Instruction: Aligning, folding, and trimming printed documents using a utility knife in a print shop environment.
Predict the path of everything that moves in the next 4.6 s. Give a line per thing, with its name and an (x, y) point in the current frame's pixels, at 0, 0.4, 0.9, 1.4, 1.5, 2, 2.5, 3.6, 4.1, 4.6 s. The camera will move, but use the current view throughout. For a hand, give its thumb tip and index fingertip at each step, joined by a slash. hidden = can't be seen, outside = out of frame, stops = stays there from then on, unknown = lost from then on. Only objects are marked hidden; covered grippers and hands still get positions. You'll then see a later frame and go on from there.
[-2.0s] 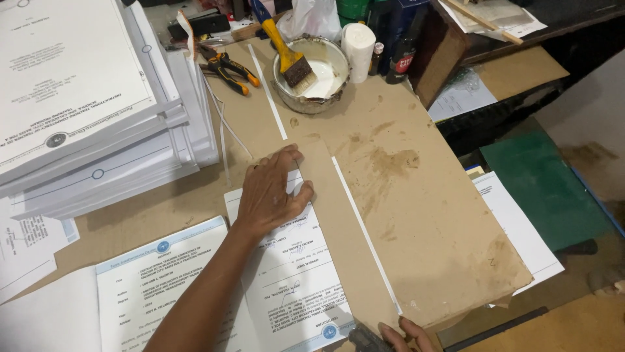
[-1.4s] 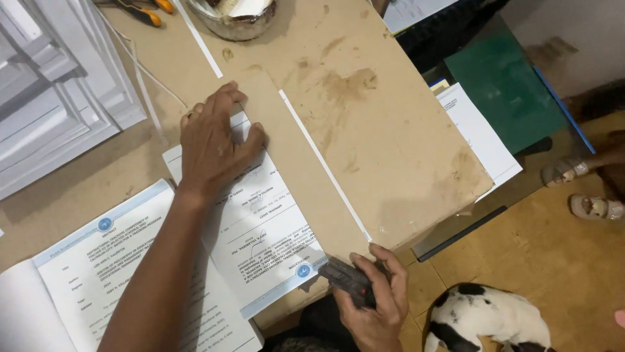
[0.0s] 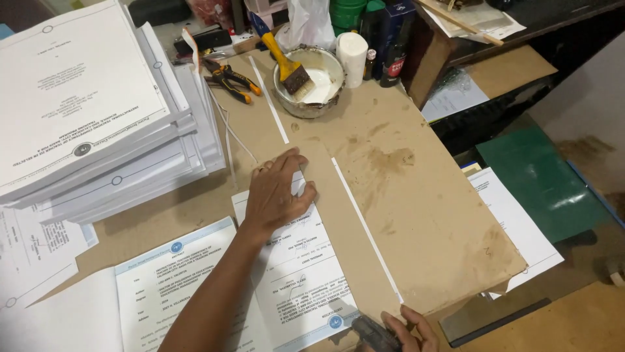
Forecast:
grey utility knife: (375, 334) (379, 335) (465, 333) (471, 338) (474, 341) (466, 338) (372, 207) (342, 177) (346, 196) (366, 229)
left hand: (308, 186)/(303, 166) (349, 225)/(309, 169) (364, 266)/(330, 192) (367, 285)/(333, 185) (367, 285)/(333, 185) (368, 286)/(333, 185) (368, 286)/(332, 189) (363, 281)/(331, 188) (358, 283)/(330, 188) (358, 283)/(330, 190)
right hand: (369, 323)/(380, 317) (372, 333)/(384, 314) (474, 345)/(462, 306) outside/(483, 325) outside/(481, 339) outside (371, 218)/(377, 202) (345, 187)/(347, 166) (350, 210)/(352, 187) (374, 246)/(377, 221)

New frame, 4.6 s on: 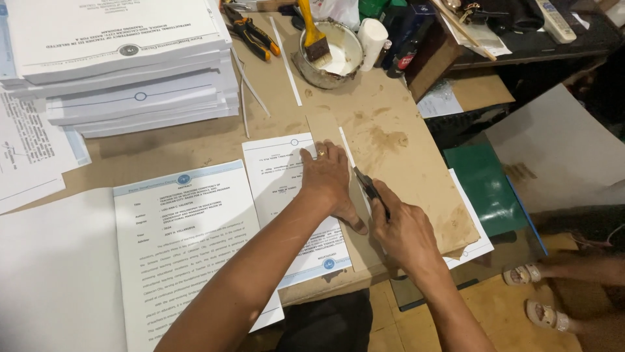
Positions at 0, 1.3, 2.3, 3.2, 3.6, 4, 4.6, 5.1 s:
grey utility knife: (370, 190) (419, 288) (410, 219) (403, 193) (403, 195) (424, 200) (413, 204) (373, 249)
thin white paper offcut: hidden (362, 190) (349, 148) (385, 160) (389, 217) (287, 149) (256, 86) (256, 86)
left hand: (359, 233)/(341, 153) (362, 238)/(339, 149) (366, 242)/(341, 151) (369, 242)/(343, 155) (391, 205)/(390, 200) (290, 135)/(287, 143) (303, 149)/(288, 111) (286, 174)/(269, 144)
right hand: (378, 204)/(378, 186) (427, 308)/(424, 273) (409, 232)/(417, 210) (397, 212)/(407, 184) (393, 215)/(410, 186) (416, 218)/(432, 193) (395, 219)/(408, 202) (358, 264)/(383, 257)

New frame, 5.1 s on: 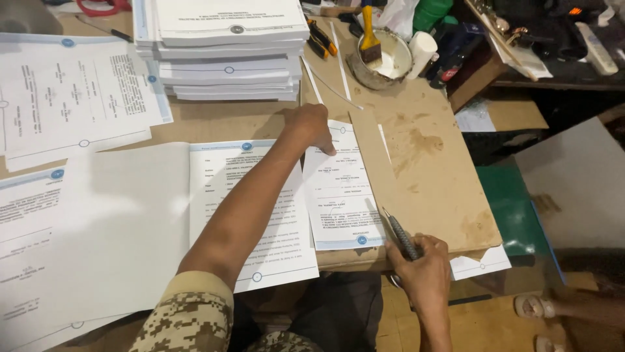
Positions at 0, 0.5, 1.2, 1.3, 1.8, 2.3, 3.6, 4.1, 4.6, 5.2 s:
grey utility knife: (401, 236) (429, 244) (395, 182) (391, 179) (384, 195) hidden (365, 174) (357, 165) stops
printed certificate sheet with blue border: (349, 184) (332, 162) (221, 201) (218, 203) (223, 206) (383, 208) (463, 217) (459, 200) (441, 194) (444, 187)
long brown cardboard strip: (382, 181) (402, 193) (366, 181) (366, 181) (366, 181) hidden (375, 187) (369, 180) stops
left hand: (332, 158)/(319, 131) (315, 131)/(311, 117) (174, 173)/(165, 166) (174, 173)/(170, 165) (170, 175)/(185, 172) (284, 269)/(300, 260) (393, 216)/(379, 193) (421, 168)/(412, 140) (407, 172)/(407, 157) (407, 171)/(409, 156)
right hand: (387, 246)/(410, 245) (412, 255)/(426, 262) (383, 193)/(398, 182) (371, 203)/(379, 192) (337, 218)/(335, 209) (456, 245)/(404, 208) (501, 250)/(500, 246) (497, 230)/(502, 222) (391, 92)/(408, 67) (377, 77)/(392, 66)

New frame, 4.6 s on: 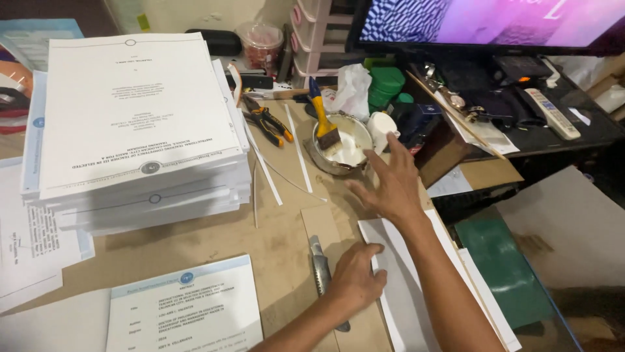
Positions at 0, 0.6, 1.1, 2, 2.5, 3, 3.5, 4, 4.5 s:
printed certificate sheet with blue border: (425, 288) (418, 277) (420, 281) (432, 288) (447, 279) (445, 273) stops
left hand: (381, 271)/(380, 248) (381, 271)/(382, 248) (379, 269)/(382, 249) (385, 268)/(381, 249) (391, 260)/(386, 243) (389, 255)/(385, 241) stops
right hand: (350, 186)/(365, 155) (333, 168)/(350, 150) (375, 173)/(357, 164) (512, 300)/(517, 281) (493, 319)/(504, 310) (495, 316)/(506, 307) (493, 318)/(507, 308) (490, 333)/(533, 323) (496, 334)/(523, 323)

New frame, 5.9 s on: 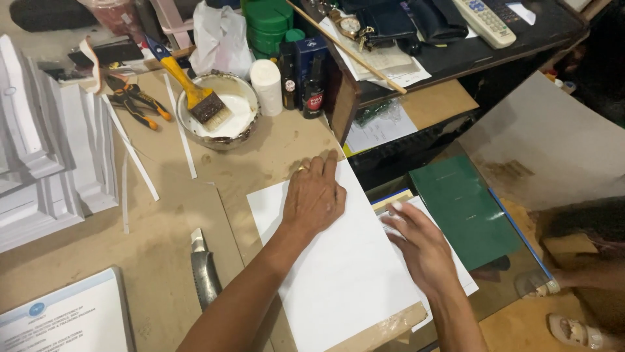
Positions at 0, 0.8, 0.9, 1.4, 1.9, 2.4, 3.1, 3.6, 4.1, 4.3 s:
left hand: (336, 184)/(336, 152) (340, 184)/(336, 169) (345, 188)/(337, 168) stops
right hand: (399, 220)/(397, 205) (363, 167)/(346, 158) (362, 167)/(345, 158) (371, 182)/(352, 172) (406, 244)/(383, 234) (435, 301)/(413, 286) (385, 204)/(370, 182) (362, 172)/(345, 156) (380, 198)/(361, 187) (393, 215)/(370, 209)

